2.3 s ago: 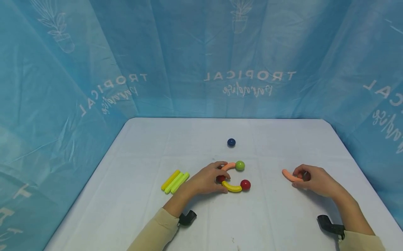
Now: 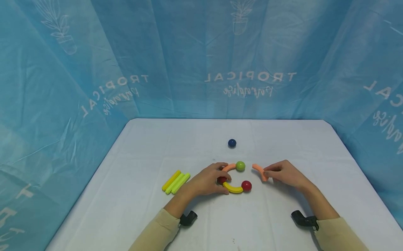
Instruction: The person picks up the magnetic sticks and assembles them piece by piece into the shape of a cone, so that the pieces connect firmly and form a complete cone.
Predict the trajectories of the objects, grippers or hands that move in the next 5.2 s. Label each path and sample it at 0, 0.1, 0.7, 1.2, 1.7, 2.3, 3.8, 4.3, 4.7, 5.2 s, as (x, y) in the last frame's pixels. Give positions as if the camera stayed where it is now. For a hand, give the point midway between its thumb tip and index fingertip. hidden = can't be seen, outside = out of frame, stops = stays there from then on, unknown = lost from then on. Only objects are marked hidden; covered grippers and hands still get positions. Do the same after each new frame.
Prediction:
peach curved magnetic stick: (260, 171) (259, 170) (253, 170) (252, 170) (251, 172) (249, 172) stops
left hand: (225, 187) (225, 186) (225, 187) (225, 188) (225, 189) (225, 189) (221, 178) (193, 164) (177, 165) (175, 172)
right hand: (259, 172) (257, 171) (252, 171) (249, 170) (246, 170) (243, 171) (242, 171) stops

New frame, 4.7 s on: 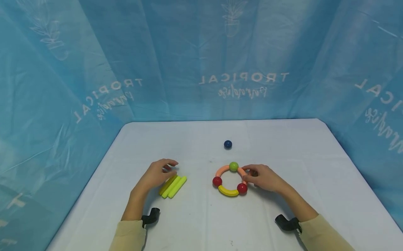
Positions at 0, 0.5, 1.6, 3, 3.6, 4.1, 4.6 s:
peach curved magnetic stick: (243, 174) (243, 174) (238, 175) (232, 175) stops
yellow straight magnetic stick: (167, 185) (167, 184) (171, 169) (206, 156) (216, 157) (220, 159) (220, 160)
left hand: (173, 168) (171, 175) (173, 160) (201, 149) (210, 151) (215, 154) (215, 155)
right hand: (237, 174) (237, 174) (232, 175) (227, 175) stops

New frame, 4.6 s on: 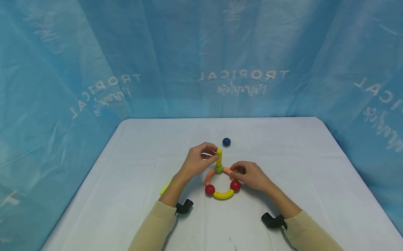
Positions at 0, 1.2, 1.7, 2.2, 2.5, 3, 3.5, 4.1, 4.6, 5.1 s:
peach curved magnetic stick: (230, 173) (230, 173) (233, 172) (238, 169) (238, 170) (238, 176) stops
arc of curved magnetic sticks and balls: (221, 183) (221, 183) (223, 182) (223, 173) stops
yellow straight magnetic stick: (219, 158) (219, 157) (222, 156) (232, 151) (232, 152) (235, 155) stops
lime straight magnetic stick: (172, 184) (172, 184) (170, 187) (172, 181) (171, 179) (173, 175) (176, 167) (187, 159) (204, 157) (211, 161)
left hand: (214, 153) (177, 169) (175, 176) (176, 172) (175, 170) (176, 166) (177, 160) (185, 154) (200, 150) (206, 155)
right hand: (226, 172) (222, 169) (225, 167) (230, 162) stops

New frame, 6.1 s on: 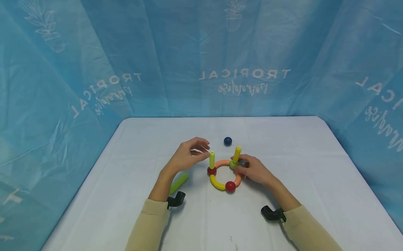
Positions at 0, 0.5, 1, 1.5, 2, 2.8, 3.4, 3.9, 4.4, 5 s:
peach curved magnetic stick: (239, 177) (239, 181) (238, 184) (236, 185) stops
yellow straight magnetic stick: (237, 155) (241, 158) (243, 162) (243, 163) stops
lime straight magnetic stick: (212, 160) (214, 158) (216, 157) (217, 155) (217, 154) stops
lime straight magnetic stick: (179, 183) (179, 183) (179, 183) (177, 184) (182, 177) (204, 168) (214, 173) (220, 176) (221, 177) (220, 179)
left hand: (205, 150) (189, 158) (181, 173) (180, 178) (185, 169) (201, 162) (211, 167) (215, 170) (217, 173) (214, 170)
right hand: (228, 163) (231, 166) (234, 171) stops

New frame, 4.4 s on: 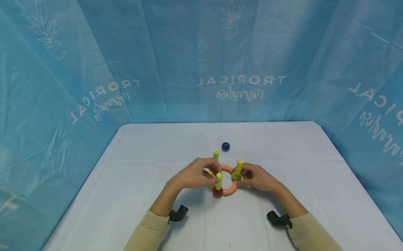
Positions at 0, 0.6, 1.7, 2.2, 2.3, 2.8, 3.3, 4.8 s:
left hand: (215, 177) (212, 174) (210, 161) stops
right hand: (230, 178) (230, 177) (228, 178) (233, 175) (233, 171) (228, 153) (220, 147) (222, 146)

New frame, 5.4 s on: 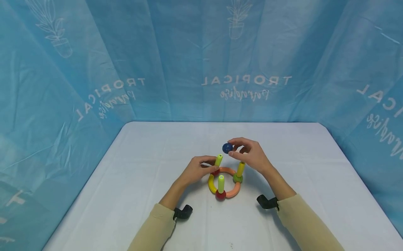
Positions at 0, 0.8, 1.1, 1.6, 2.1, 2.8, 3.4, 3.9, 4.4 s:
dark blue magnetic ball: (227, 148) (223, 154) (223, 154) (223, 155) (224, 156) (226, 159) stops
right hand: (224, 148) (221, 155) (226, 157) (233, 169) (230, 171) (228, 171) stops

